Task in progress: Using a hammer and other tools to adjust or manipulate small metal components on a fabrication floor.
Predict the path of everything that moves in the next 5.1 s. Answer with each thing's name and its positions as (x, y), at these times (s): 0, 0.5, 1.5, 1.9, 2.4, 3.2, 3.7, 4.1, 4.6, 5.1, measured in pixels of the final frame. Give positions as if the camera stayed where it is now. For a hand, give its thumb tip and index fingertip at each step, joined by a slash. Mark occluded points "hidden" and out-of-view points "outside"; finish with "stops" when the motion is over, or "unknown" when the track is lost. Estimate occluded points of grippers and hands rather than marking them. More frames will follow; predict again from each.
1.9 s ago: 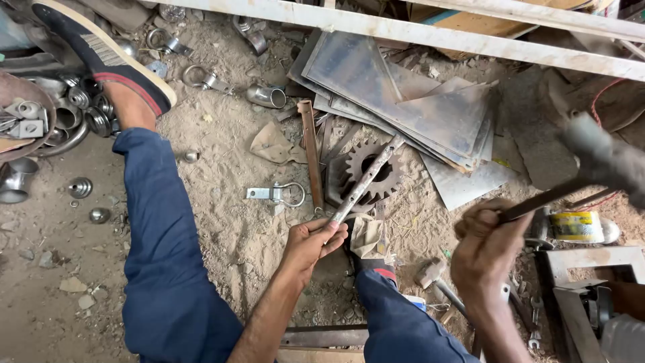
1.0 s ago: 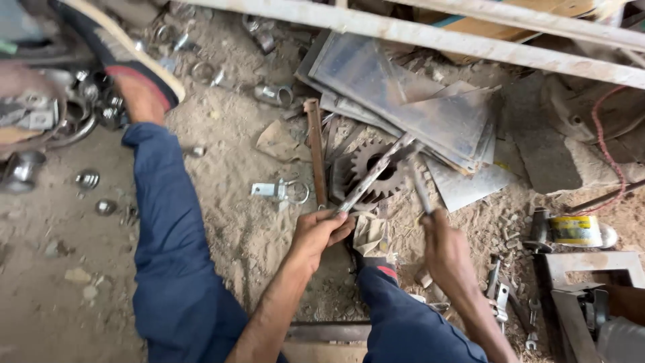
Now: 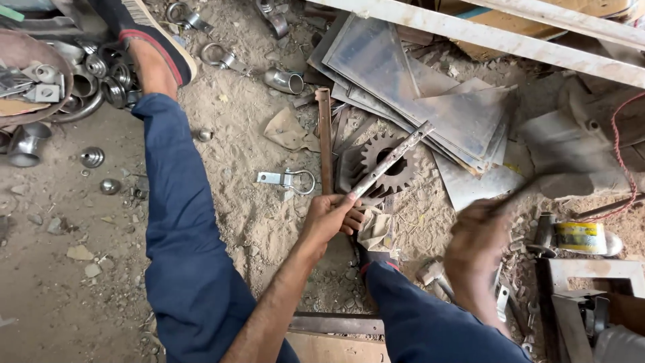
flat metal strip: (388, 163) (389, 162) (392, 162) (390, 162) (380, 168) (356, 166) (356, 193) (347, 182) (350, 181) (366, 177)
ball-peen hammer with metal handle: (529, 187) (583, 218) (485, 175) (411, 198) (410, 192) (446, 184) (471, 199) (526, 182) (430, 190) (408, 184)
left hand: (351, 196)/(360, 205) (354, 194)/(360, 202) (356, 191)/(362, 201) (354, 191)/(359, 199) (359, 188)/(364, 201) (366, 204)/(372, 197) (325, 166)/(340, 167) (309, 178)/(309, 176) (320, 185)/(323, 195) (328, 181)/(337, 187)
right hand: (461, 212)/(456, 207) (508, 216)/(503, 218) (461, 220)/(457, 216) (418, 239)/(421, 228) (417, 233)/(420, 238) (407, 221)/(425, 206) (431, 224)/(444, 210) (485, 195)/(493, 194) (436, 221)/(431, 220) (413, 216)/(419, 216)

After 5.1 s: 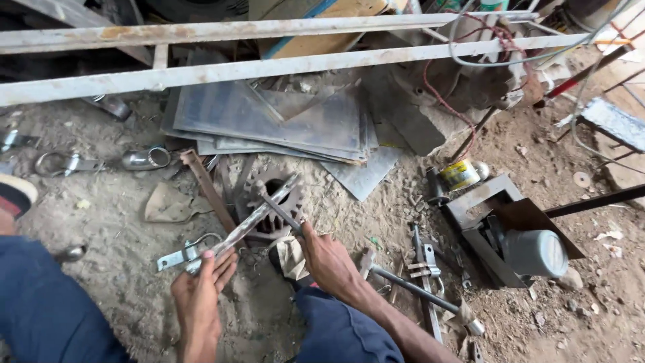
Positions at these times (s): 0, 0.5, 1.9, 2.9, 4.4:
flat metal strip: (243, 226) (248, 223) (232, 241) (233, 245) (239, 246)
ball-peen hammer with metal handle: (282, 214) (285, 212) (347, 181) (303, 222) (424, 175)
left hand: (205, 250)/(221, 249) (212, 249)/(234, 258) (197, 266)/(204, 268) (205, 265)/(213, 269) (203, 273)/(210, 277)
right hand: (299, 240)/(306, 236) (301, 245)/(307, 242) (333, 223)/(328, 221) (325, 257)/(320, 257) (352, 222)/(349, 209)

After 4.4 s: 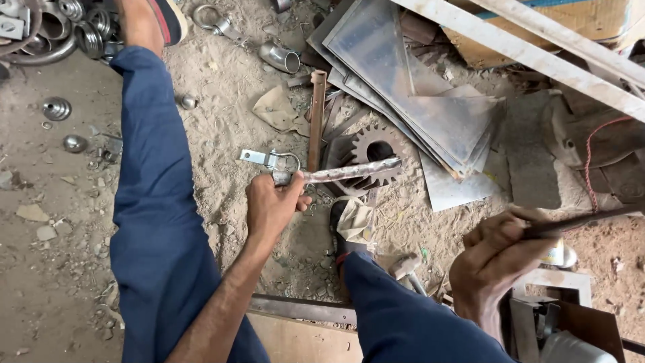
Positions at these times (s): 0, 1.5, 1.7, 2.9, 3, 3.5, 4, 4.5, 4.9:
flat metal strip: (338, 173) (363, 164) (374, 170) (341, 167) (340, 166) (344, 165) (350, 162) (348, 167) (339, 168)
ball-peen hammer with metal handle: (584, 219) (417, 214) (427, 215) (438, 198) (433, 198) (416, 190) (512, 206) (445, 188) (402, 194)
left hand: (298, 177)/(298, 184) (330, 172)/(336, 181) (356, 188)/(362, 186) (306, 169)/(311, 162) (306, 166)/(311, 161) (316, 162)/(318, 159) (324, 159)/(327, 155) (318, 165)/(319, 160) (317, 166)/(321, 160)
right hand: (465, 217)/(467, 204) (418, 250)/(413, 240) (422, 249)/(413, 242) (441, 227)/(436, 222) (437, 233)/(436, 228) (416, 230)/(418, 216) (470, 212)/(462, 211) (441, 228)/(436, 224) (415, 234)/(415, 227)

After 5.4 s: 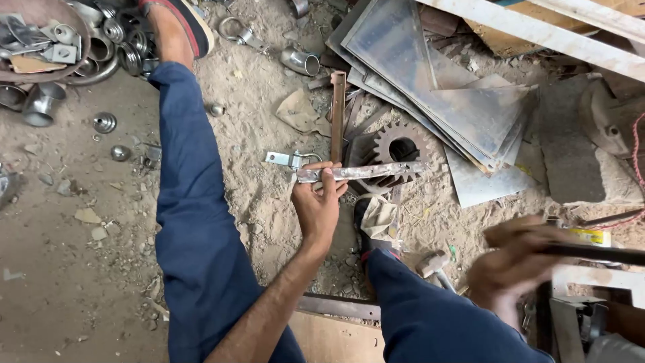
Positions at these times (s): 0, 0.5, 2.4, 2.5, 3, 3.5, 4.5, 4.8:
flat metal strip: (360, 172) (360, 171) (342, 154) (340, 153) (351, 130) (361, 145) (362, 146) (367, 151)
ball-peen hammer with metal handle: (595, 253) (606, 220) hidden (458, 221) (455, 223) (452, 224) (466, 159) (473, 167)
left hand: (329, 171)/(332, 166) (329, 171)/(331, 166) (297, 148)/(305, 137) (300, 147)/(309, 136) (337, 128)/(337, 112) (347, 145)/(334, 134) (353, 143)/(356, 161) (357, 148)/(362, 168)
right hand: (487, 215)/(484, 211) (551, 222)/(540, 220) unknown

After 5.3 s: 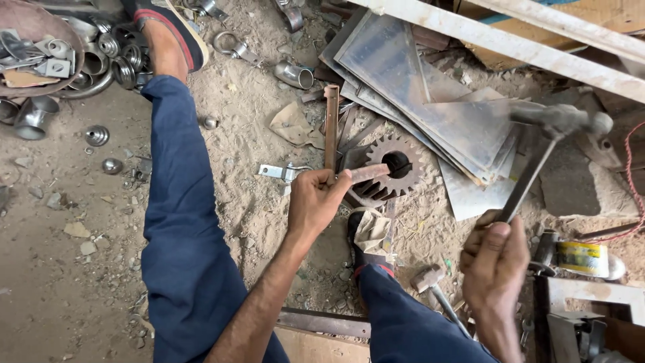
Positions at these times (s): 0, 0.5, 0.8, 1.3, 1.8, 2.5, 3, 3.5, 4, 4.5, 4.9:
flat metal strip: (359, 175) (355, 172) (360, 175) (356, 174) (355, 174) (344, 183) (349, 181) (363, 186) (379, 179) (379, 217) (405, 191)
ball-peen hammer with metal handle: (531, 173) (547, 174) (410, 201) (475, 199) (514, 209) (392, 205) (444, 194) (445, 243) (451, 203) (473, 201) (508, 206)
left hand: (346, 175)/(332, 199) (342, 172)/(325, 200) (341, 174)/(316, 193) (339, 177)/(315, 174) (336, 176)/(317, 171) (315, 183)/(300, 181) (315, 193)/(306, 184) (348, 197)/(343, 191) (374, 226)/(374, 221) (305, 177)/(307, 170) (353, 207)/(356, 216)
right hand: (487, 221)/(469, 228) (485, 224)/(466, 234) (413, 244)/(409, 243) (440, 230)/(427, 235) (455, 232)/(445, 227) (417, 235)/(421, 228) (445, 222)/(446, 226) (447, 271)/(440, 274) (402, 242)/(419, 243) (433, 239)/(443, 239) (494, 223)/(488, 230)

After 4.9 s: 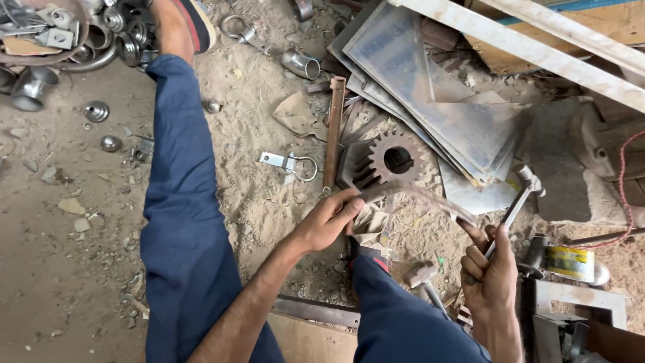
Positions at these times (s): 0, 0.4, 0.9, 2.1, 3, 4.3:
flat metal strip: (411, 190) (385, 166) (373, 157) (369, 166) (360, 169) (360, 171)
ball-peen hammer with metal handle: (514, 212) (471, 223) (467, 216) (414, 189) (582, 228) (417, 192)
left hand: (358, 201)/(360, 211) (343, 184)/(345, 208) (352, 163)/(350, 179) (349, 171)/(342, 172) (344, 175)/(340, 189) (336, 181)/(335, 193)
right hand: (498, 228)/(492, 235) (474, 254)/(455, 261) (473, 259)/(456, 271) (425, 230)/(420, 233) (490, 235)/(471, 233) (424, 225)/(421, 224)

